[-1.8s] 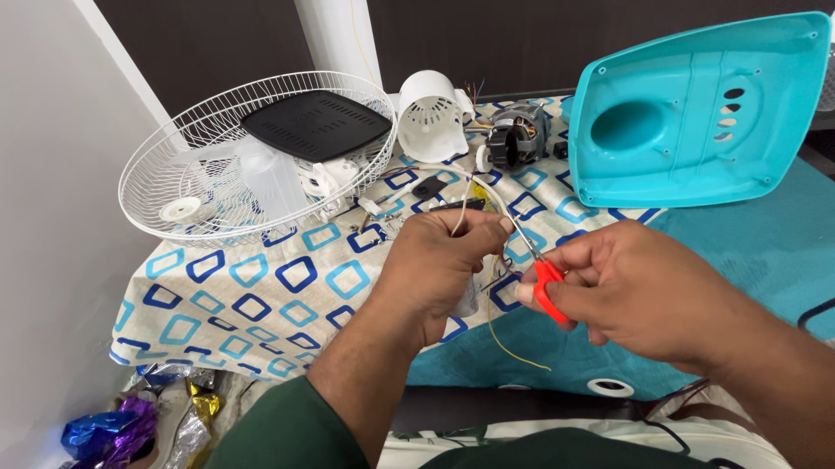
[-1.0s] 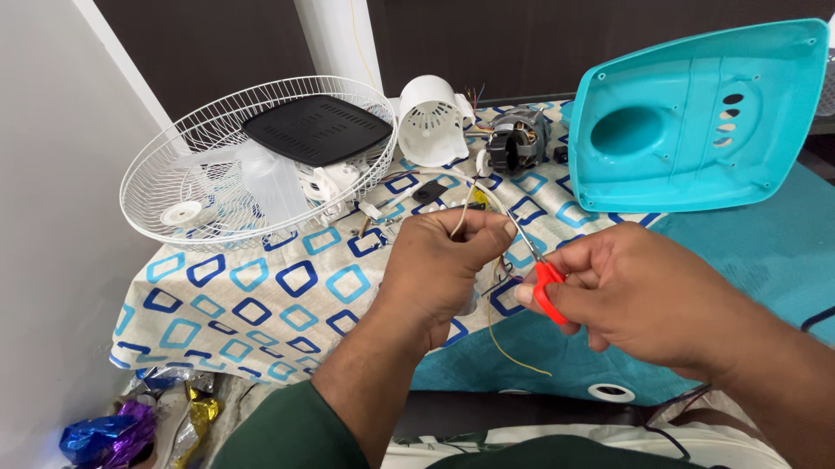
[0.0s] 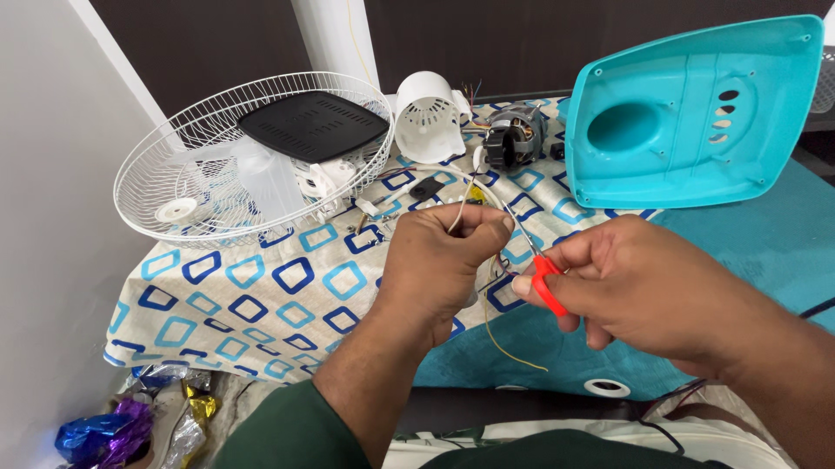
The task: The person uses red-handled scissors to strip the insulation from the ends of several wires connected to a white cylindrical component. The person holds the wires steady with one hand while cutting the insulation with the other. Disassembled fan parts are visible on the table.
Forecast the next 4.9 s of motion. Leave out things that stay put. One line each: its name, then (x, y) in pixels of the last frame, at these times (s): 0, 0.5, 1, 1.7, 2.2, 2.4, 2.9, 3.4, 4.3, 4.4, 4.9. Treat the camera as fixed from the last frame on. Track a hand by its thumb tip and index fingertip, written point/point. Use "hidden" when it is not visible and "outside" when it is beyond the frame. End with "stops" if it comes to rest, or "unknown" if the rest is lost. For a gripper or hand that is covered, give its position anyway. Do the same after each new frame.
red-handled scissors: (541, 262) (543, 262) (543, 263) (545, 260) (543, 262) (543, 262) (542, 261) (541, 259) (554, 247) (554, 248) (546, 262)
right hand: (522, 285)/(538, 305) (519, 289)/(540, 303) (521, 289)/(534, 302) (528, 287)/(531, 289) (520, 289)/(536, 300) (521, 289)/(537, 302) (523, 290)/(545, 306) (522, 285)/(536, 303) (534, 288)/(546, 271) (537, 290)/(556, 280) (527, 298)/(547, 301)

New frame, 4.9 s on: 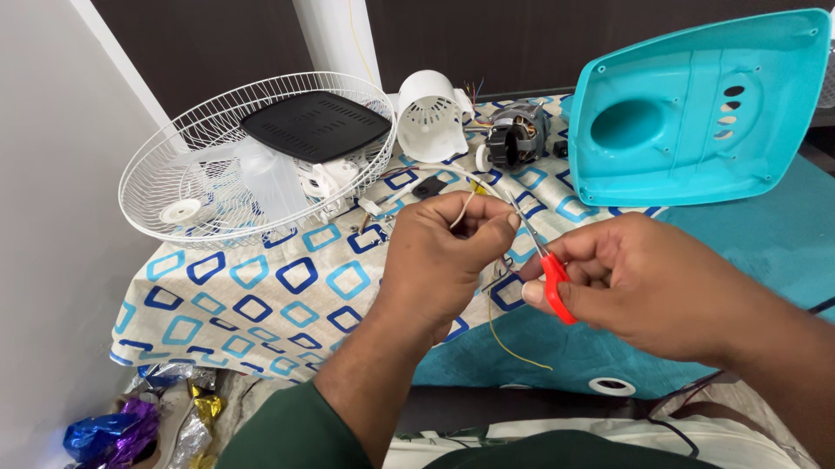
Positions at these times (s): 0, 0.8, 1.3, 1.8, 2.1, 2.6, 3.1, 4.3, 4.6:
red-handled scissors: (548, 261) (549, 257) (537, 266) (541, 263) (539, 261) (540, 253) (607, 226) (583, 235) (591, 229)
left hand: (514, 220)/(513, 224) (505, 237)/(507, 222) (507, 222)/(504, 227) (504, 218)/(501, 224) (507, 219)/(502, 223) (499, 217)/(498, 218) (477, 181)/(482, 183) (506, 220)/(503, 239) (505, 234)/(508, 245)
right hand: (529, 298)/(549, 300) (542, 259)/(532, 297) (525, 291)/(524, 297) (524, 288)/(521, 298) (523, 285)/(526, 307) (532, 273)/(532, 300) (607, 250)/(634, 236) (589, 229)/(579, 208) (537, 246)/(525, 205)

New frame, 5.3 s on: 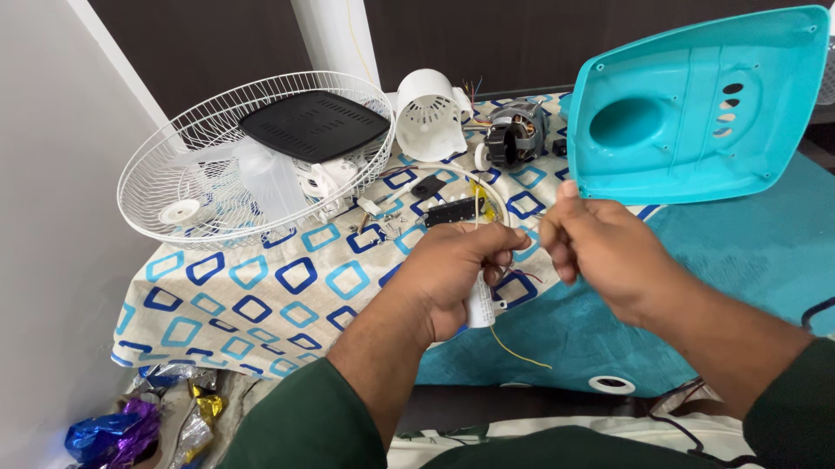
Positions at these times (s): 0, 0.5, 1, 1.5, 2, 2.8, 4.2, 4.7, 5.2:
white cylindrical capacitor with wires: (479, 304) (479, 306) (472, 298) (473, 301) (479, 302) (476, 304) (471, 306) (515, 271) (593, 240)
left hand: (519, 239)/(512, 252) (515, 238)/(513, 252) (504, 227)/(509, 238) (518, 237)/(513, 250) (512, 232)/(517, 244) (513, 239)/(512, 251) (507, 240)/(504, 252) (518, 200)/(515, 212) (549, 191)/(533, 180)
right hand: (561, 187)/(540, 242) (523, 225)/(536, 228) (542, 225)/(538, 222) (521, 217)/(533, 234) (567, 186)/(547, 232) (535, 214)/(550, 256) (526, 241)/(538, 235) (541, 276)/(552, 241) (589, 261)/(611, 239)

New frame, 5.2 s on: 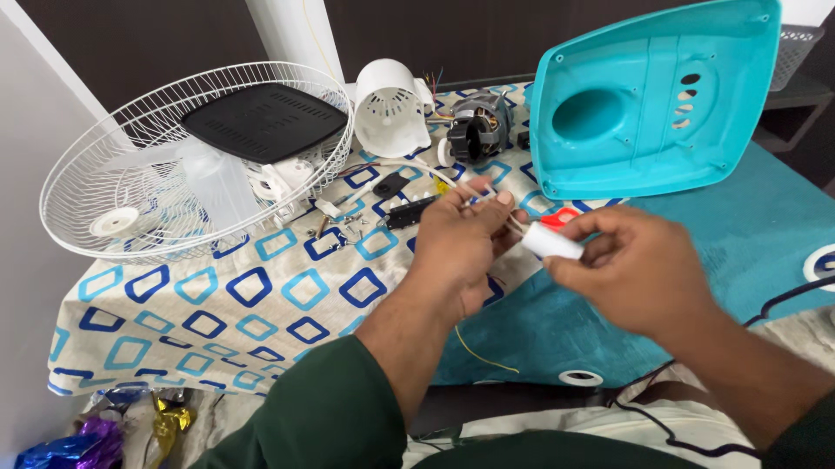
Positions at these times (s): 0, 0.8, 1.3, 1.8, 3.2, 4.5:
white cylindrical capacitor with wires: (552, 244) (622, 211) (636, 219) stops
white sleeved cable with colored wires: (437, 173) (437, 173) (437, 173) (432, 186) (463, 149) (346, 211)
left hand: (506, 195)/(491, 182) (399, 210)/(395, 208) (454, 305)/(430, 269) (435, 232)/(442, 238) (486, 174)/(503, 183) (178, 149)/(200, 141)
right hand: (548, 265)/(570, 241) (628, 230)/(631, 189) (537, 278)/(535, 242) (452, 253)/(445, 240) (484, 294)/(466, 275) (503, 263)/(469, 255)

